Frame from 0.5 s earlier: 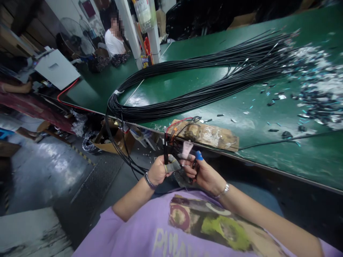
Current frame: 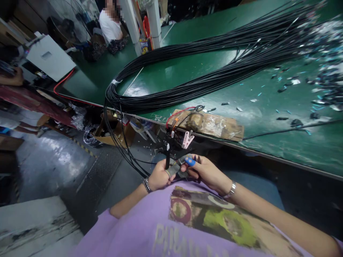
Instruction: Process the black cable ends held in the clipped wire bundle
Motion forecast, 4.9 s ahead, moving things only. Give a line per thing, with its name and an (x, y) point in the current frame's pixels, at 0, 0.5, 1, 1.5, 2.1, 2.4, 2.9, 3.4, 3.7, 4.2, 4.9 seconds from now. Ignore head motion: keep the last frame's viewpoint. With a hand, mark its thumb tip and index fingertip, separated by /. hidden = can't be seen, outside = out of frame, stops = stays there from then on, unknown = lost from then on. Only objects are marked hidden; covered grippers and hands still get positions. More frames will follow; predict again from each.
bunch of black cable ends: (168, 160) (164, 157) (163, 156) (159, 154) (166, 162) (168, 163) (166, 160) (158, 153) (158, 151) (163, 157) (164, 165)
small black snips: (197, 160) hidden hidden hidden hidden hidden hidden hidden hidden (190, 159) (194, 157)
left hand: (182, 164)/(176, 170) (177, 161)/(175, 170) (176, 160)/(173, 168) (175, 159)/(171, 163) (169, 160)/(170, 160) (169, 161)/(171, 160) (171, 161)/(170, 161) (173, 158)/(166, 163) (171, 161)/(163, 162) (175, 167)/(170, 167) (177, 169)/(169, 172)
right hand: (184, 158)/(183, 168) (179, 162)/(183, 166) (179, 161)/(179, 162) (183, 162)/(181, 163) (175, 162)/(182, 169) (176, 164)/(181, 169) (175, 161)/(181, 169) (174, 162)/(180, 170) (174, 163)/(176, 169) (177, 163)/(177, 158) (182, 161)/(183, 159)

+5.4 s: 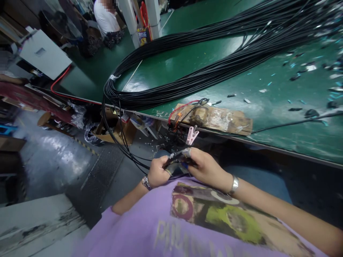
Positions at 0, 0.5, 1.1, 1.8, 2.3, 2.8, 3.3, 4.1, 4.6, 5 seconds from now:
bunch of black cable ends: (168, 162) (167, 160) (171, 165) (169, 160) (160, 159) (168, 168) (175, 175) (174, 171) (166, 159) (163, 157)
left hand: (181, 167)/(173, 168) (179, 166)/(174, 167) (178, 169)/(174, 170) (183, 165)/(175, 166) (176, 161)/(169, 163) (172, 167)/(170, 168) (176, 171)/(172, 174) (176, 169)/(175, 169) (181, 165)/(173, 171) (179, 164)/(170, 169)
right hand: (192, 165)/(180, 162) (192, 165)/(182, 162) (192, 166)/(183, 166) (190, 163)/(182, 165) (179, 162)/(184, 167) (187, 160)/(188, 163) (189, 161)/(190, 166) (186, 166)/(190, 168) (185, 161)/(189, 164) (184, 158)/(184, 156)

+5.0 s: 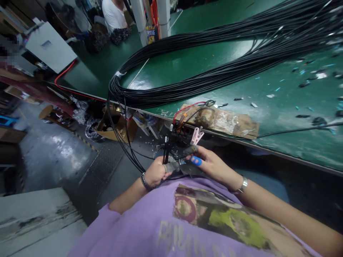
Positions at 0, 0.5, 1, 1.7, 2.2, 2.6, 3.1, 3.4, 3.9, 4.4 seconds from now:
small black snips: (195, 152) (207, 149) (199, 158) (195, 158) (193, 158) hidden hidden hidden hidden hidden
left hand: (182, 164)/(172, 168) (183, 165)/(173, 170) (184, 162)/(179, 172) (183, 165)/(182, 169) (184, 162)/(179, 169) (180, 158)/(175, 163) (184, 160)/(177, 164) (184, 160)/(177, 163) (177, 153)/(172, 158) (183, 163)/(175, 166)
right hand: (188, 158)/(187, 157) (191, 147)/(199, 154) (185, 159)/(188, 166) (187, 162)/(191, 166) (184, 162)/(188, 167) (188, 165)/(189, 167) (186, 164)/(189, 168) (186, 164)/(188, 169) (183, 164)/(187, 170) (183, 163)/(189, 173)

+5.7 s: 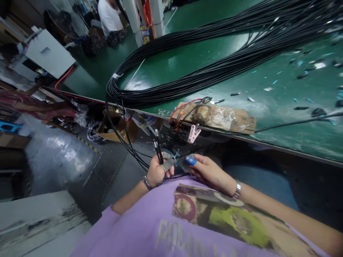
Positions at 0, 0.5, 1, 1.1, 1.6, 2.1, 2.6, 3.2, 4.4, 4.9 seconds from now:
bunch of black cable ends: (160, 155) (169, 161) (169, 159) (170, 159) (168, 159) (169, 155) (169, 157) (177, 159) (171, 159) (173, 158)
small black snips: hidden hidden (194, 165) (195, 163) (191, 155) (191, 160) (191, 164) hidden (195, 160) (194, 157)
left hand: (174, 158)/(171, 163) (188, 167)/(178, 169) (184, 163)/(177, 165) (185, 163)/(177, 166) (185, 169)/(177, 170) (181, 161)/(175, 163) (183, 163)/(175, 165) (182, 169)/(179, 167) (188, 171)/(175, 170) (189, 167)/(180, 168)
right hand: (184, 157)/(190, 166) (177, 168)/(181, 164) (191, 166)/(182, 160) (191, 163)/(182, 159) (183, 165)/(187, 160) (189, 170)/(181, 174) (189, 164)/(188, 164) (191, 164)/(189, 165) (183, 170)/(191, 168) (183, 160)/(192, 161)

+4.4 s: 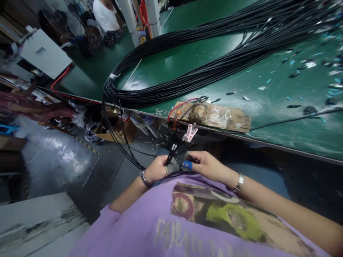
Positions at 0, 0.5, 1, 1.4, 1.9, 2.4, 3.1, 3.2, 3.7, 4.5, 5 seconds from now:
bunch of black cable ends: (169, 158) (171, 158) (164, 157) (166, 157) (166, 157) (165, 157) (159, 151) stops
small black snips: (193, 159) (192, 155) (195, 149) (191, 152) (192, 153) (191, 154) (184, 155) (186, 154) stops
left hand: (186, 170)/(173, 169) (187, 166)/(178, 167) (179, 164)/(171, 167) (181, 167)/(173, 167) (182, 165)/(174, 168) (182, 167)/(174, 169) (171, 158)/(168, 164) (172, 157)/(169, 163) (173, 160)/(170, 163) (172, 157)/(168, 164) (170, 155)/(169, 164)
right hand: (181, 169)/(189, 167) (181, 159)/(189, 160) (184, 153)/(188, 158) (181, 156)/(184, 161) (182, 158)/(184, 162) (180, 162)/(184, 164) (174, 159)/(179, 161) (176, 159)/(176, 154) (176, 156)/(176, 148) stops

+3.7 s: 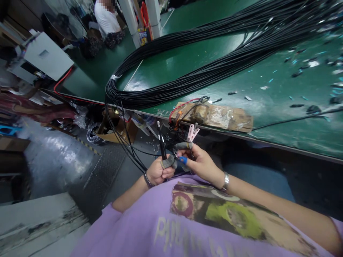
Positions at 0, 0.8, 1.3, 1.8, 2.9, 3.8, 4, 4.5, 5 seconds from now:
small black snips: (191, 155) (191, 154) (190, 153) (191, 151) (189, 159) (189, 155) (189, 155) (191, 160) (186, 162)
left hand: (175, 160)/(171, 164) (173, 157)/(170, 165) (172, 155)/(170, 165) (176, 157)/(170, 166) (175, 166)/(175, 167) (173, 163)/(173, 165) (174, 163)/(173, 165) (165, 159)/(166, 162) (169, 165)/(172, 168)
right hand: (178, 156)/(177, 149) (177, 158)/(178, 148) (179, 158)/(178, 151) (179, 157)/(183, 157) (178, 169)/(182, 165) (182, 159)/(181, 160) (181, 160)/(179, 160) (179, 163)/(173, 154) (177, 168)/(178, 168)

